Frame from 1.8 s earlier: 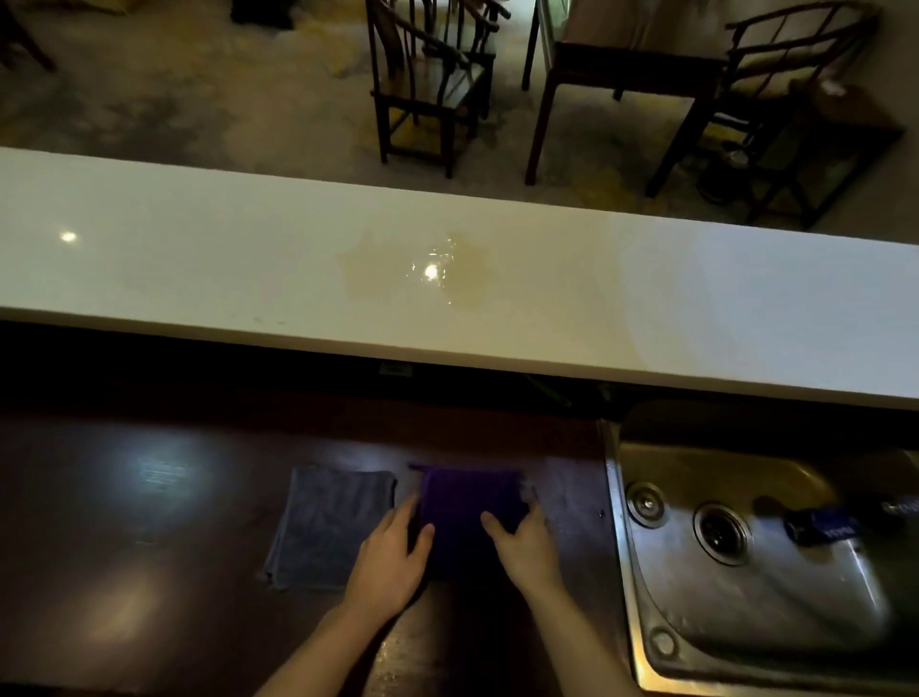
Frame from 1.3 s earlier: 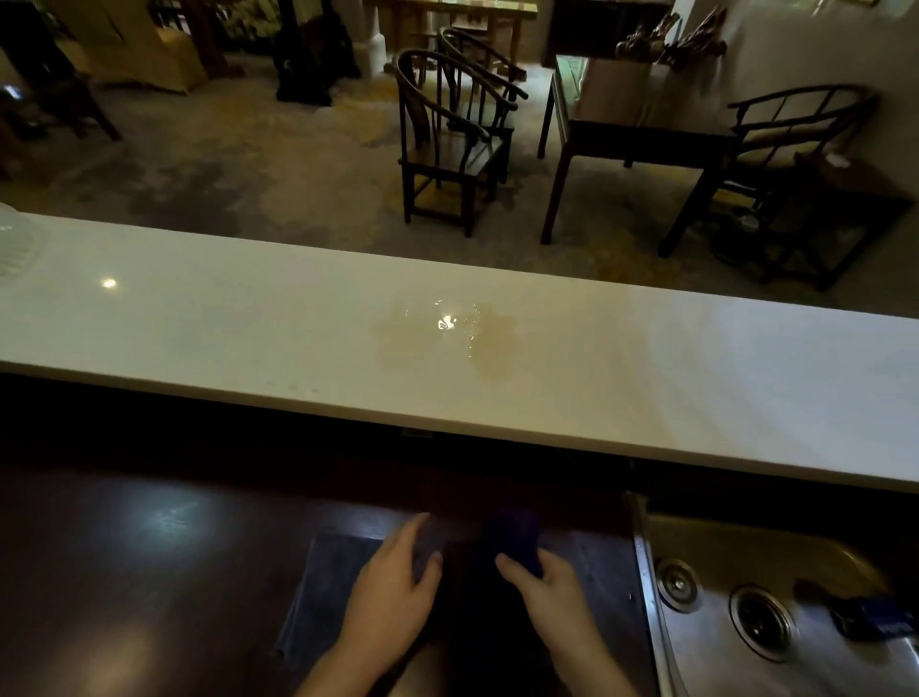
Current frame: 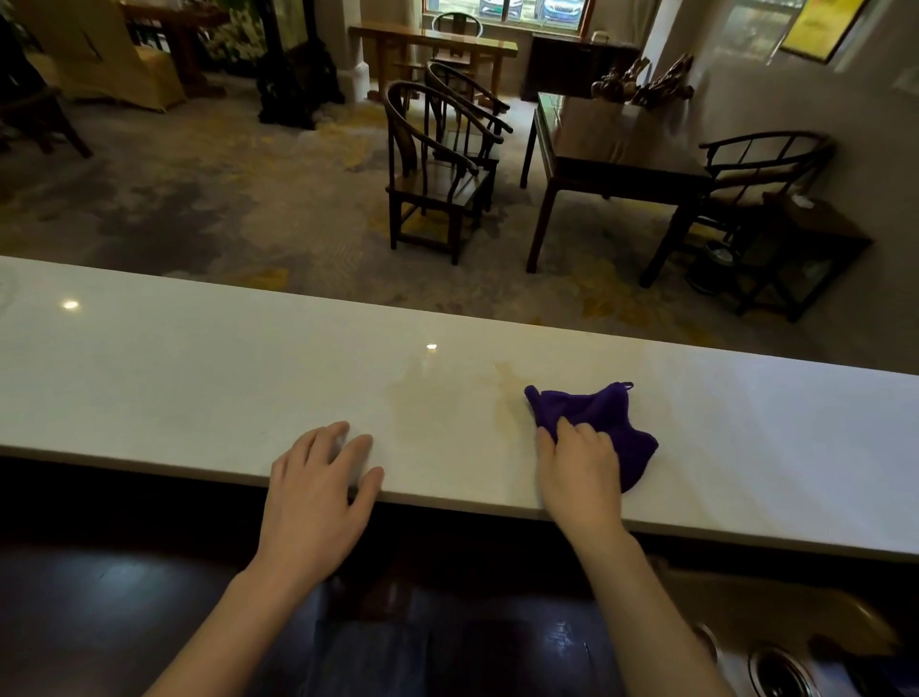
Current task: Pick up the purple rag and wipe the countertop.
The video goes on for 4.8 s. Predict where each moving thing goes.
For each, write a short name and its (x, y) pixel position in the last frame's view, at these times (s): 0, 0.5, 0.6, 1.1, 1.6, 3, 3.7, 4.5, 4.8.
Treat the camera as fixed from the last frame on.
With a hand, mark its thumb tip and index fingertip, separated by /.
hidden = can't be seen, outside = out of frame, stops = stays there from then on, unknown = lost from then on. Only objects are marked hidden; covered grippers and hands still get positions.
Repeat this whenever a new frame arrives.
purple rag: (596, 428) (419, 419) (406, 417) (513, 398) (613, 398) (499, 425) (496, 379) (405, 410) (436, 458)
left hand: (375, 473)/(366, 445) (345, 498)/(337, 467) (342, 504)/(336, 466) (348, 489)/(338, 466) (348, 488)/(336, 468) (347, 487)/(335, 465) (348, 487)/(335, 465) (368, 444)/(339, 408) (357, 407)/(402, 410)
right hand: (546, 425)/(549, 444) (361, 432)/(377, 404) (345, 437)/(356, 406) (477, 421)/(475, 394) (579, 395)/(589, 376) (477, 463)/(470, 446) (447, 379)/(446, 372) (427, 374)/(404, 362) (474, 384)/(448, 367)

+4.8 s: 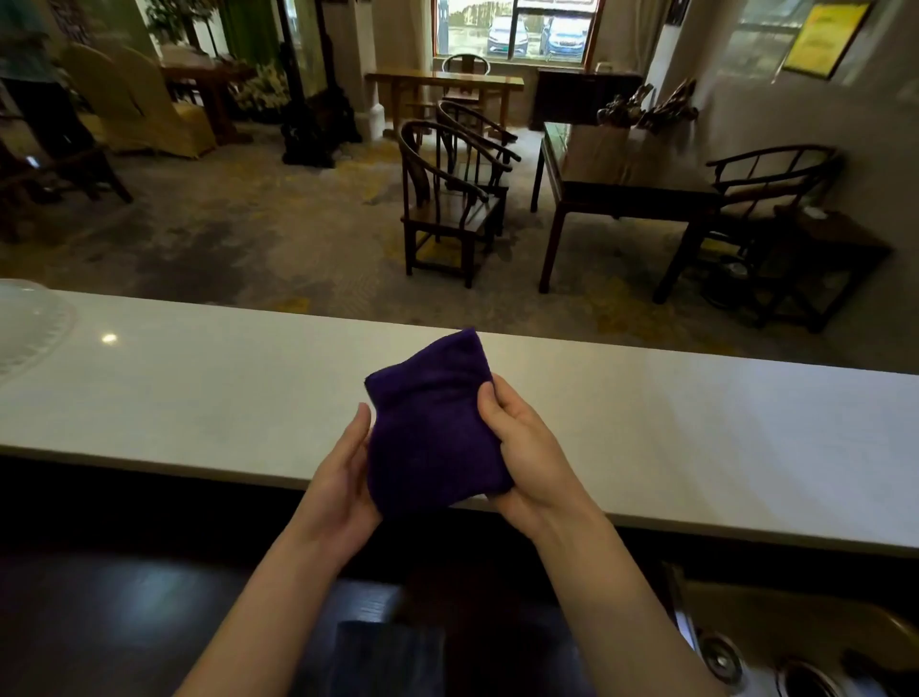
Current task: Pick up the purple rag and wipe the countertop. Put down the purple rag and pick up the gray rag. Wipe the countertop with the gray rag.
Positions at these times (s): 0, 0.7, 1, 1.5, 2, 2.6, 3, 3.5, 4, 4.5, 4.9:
purple rag: (434, 425) (572, 685) outside outside outside stops
gray rag: (388, 661) (388, 661) (388, 661) (388, 661) (388, 661) (393, 695) (396, 696) (438, 632) (629, 453) (681, 476) (532, 468)
left hand: (372, 407)/(414, 411) (484, 570)/(483, 566) (494, 649)/(493, 647) (495, 668)/(483, 643) (405, 679)/(393, 655) (349, 685)/(322, 670) (343, 690)/outside (378, 602)/(375, 600) (387, 481)/(375, 452) (372, 494)/(359, 476) (369, 500)/(358, 478)
right hand: (476, 383)/(452, 368) (597, 586)/(588, 596) (580, 671)/(571, 671) (579, 685)/(578, 674) (537, 690)/(546, 658) (402, 672)/(443, 664) (411, 668)/(408, 664) (442, 613)/(436, 601) (673, 439)/(651, 424) (622, 484)/(640, 446) (474, 490)/(489, 437)

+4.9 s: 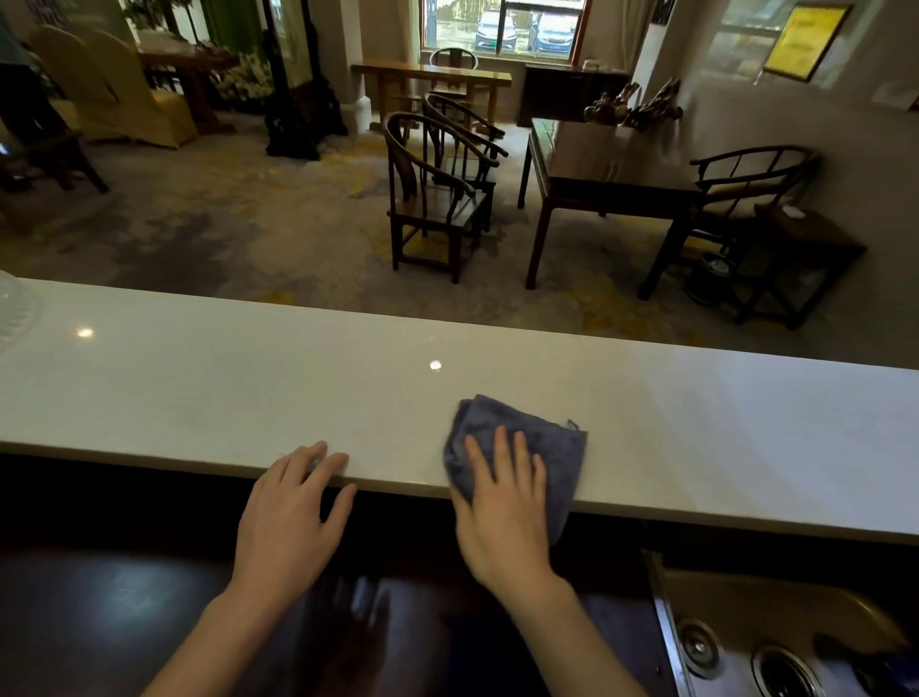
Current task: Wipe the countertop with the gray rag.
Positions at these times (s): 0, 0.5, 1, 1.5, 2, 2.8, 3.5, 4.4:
gray rag: (515, 460) (399, 458) (505, 438) (644, 405) (598, 400) (400, 420) (594, 402) (390, 427)
left hand: (348, 491)/(338, 470) (335, 516)/(328, 463) (341, 497)/(330, 465) (343, 500)/(330, 468) stops
right hand: (456, 481)/(472, 428) (358, 497)/(360, 438) (510, 461)/(508, 412) (669, 362)/(655, 362) (541, 382)/(555, 367) (387, 469)/(353, 429) (556, 405)/(556, 378) (366, 471)/(351, 436)

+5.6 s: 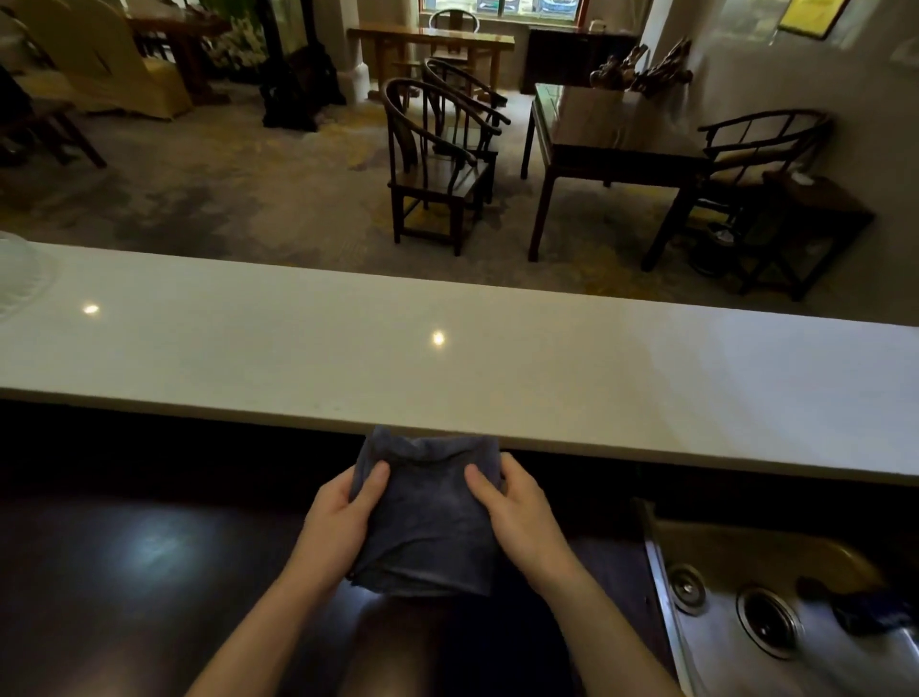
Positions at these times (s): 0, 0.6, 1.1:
gray rag: (427, 513) (391, 611) (387, 622)
left hand: (388, 464)/(405, 468) (356, 575)/(350, 585) (353, 591)/(333, 577)
right hand: (465, 465)/(461, 468) (424, 589)/(430, 588) (418, 594)/(442, 576)

